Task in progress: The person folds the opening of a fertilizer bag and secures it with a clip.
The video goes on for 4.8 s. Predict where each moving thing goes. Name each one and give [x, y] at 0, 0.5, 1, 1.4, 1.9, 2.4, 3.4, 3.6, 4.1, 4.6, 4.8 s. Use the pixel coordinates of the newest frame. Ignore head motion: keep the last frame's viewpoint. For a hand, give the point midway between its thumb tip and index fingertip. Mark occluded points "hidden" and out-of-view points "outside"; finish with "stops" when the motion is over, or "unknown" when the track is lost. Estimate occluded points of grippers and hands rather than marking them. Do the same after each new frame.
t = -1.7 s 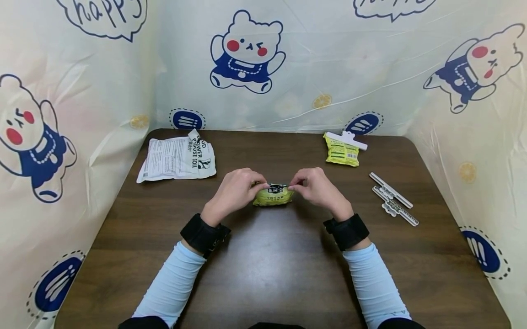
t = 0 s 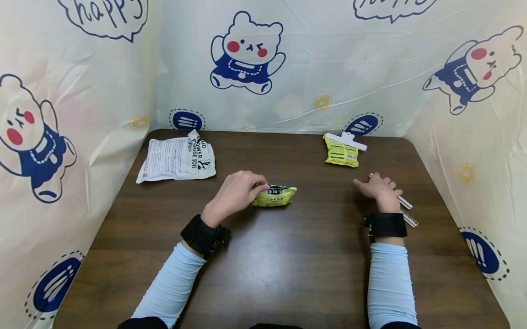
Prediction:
long clear sealing clip: [390, 191] [377, 186] [365, 180] [341, 180] [327, 183] [317, 190] [317, 183] [315, 183] [311, 184] [305, 187] [304, 187]
right hand: [360, 179] [345, 176] [344, 180] [326, 180] [312, 187] [304, 191] [306, 186] [305, 185] [303, 187] [296, 191] [295, 191]

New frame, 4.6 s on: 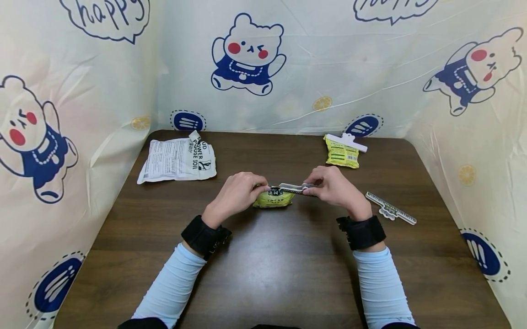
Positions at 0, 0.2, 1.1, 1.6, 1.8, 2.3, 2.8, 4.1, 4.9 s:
long clear sealing clip: [306, 187] [304, 188] [300, 188] [301, 188] [302, 187] [297, 187] [297, 187] [293, 188] [292, 188]

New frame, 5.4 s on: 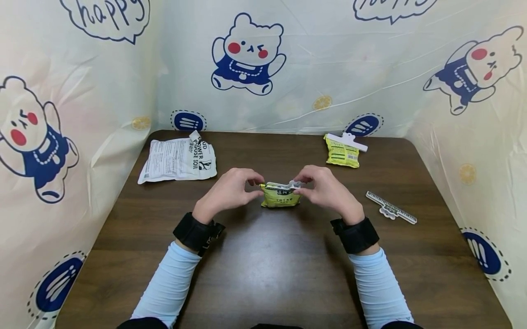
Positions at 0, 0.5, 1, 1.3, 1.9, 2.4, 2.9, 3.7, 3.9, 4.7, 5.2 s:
small yellow fertilizer bag: [280, 197] [280, 198] [282, 198] [282, 197] [281, 198] [281, 197] [282, 195] [285, 189] stops
long clear sealing clip: [291, 186] [292, 187] [287, 187] [287, 187] [286, 188] [286, 188] [285, 184] [287, 174] stops
left hand: [256, 190] [257, 192] [257, 192] [257, 192] [257, 192] [257, 191] [257, 189] [264, 212] [265, 211] [265, 210] [255, 212]
right hand: [287, 189] [287, 190] [282, 190] [282, 190] [282, 190] [289, 190] [292, 187] [291, 176] [291, 175] [271, 198] [267, 204]

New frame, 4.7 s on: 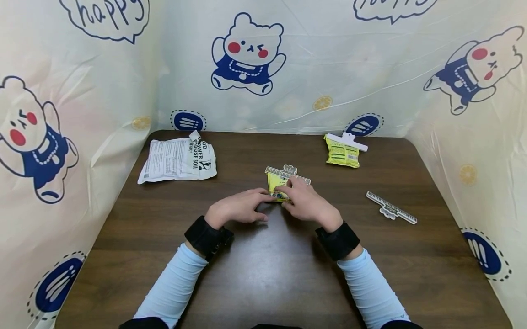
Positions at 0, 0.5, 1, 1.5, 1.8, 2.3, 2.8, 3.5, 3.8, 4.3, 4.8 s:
small yellow fertilizer bag: [286, 187] [285, 187] [285, 185] [288, 177] [288, 177] [288, 177] [290, 175] [296, 167] [298, 166] stops
long clear sealing clip: [288, 175] [288, 175] [285, 171] [288, 165] [289, 164] [289, 164] [291, 163] [297, 156] [299, 155] stops
right hand: [271, 198] [267, 204] [271, 202] [274, 197] [272, 197] [272, 198] [274, 195] [279, 188] stops

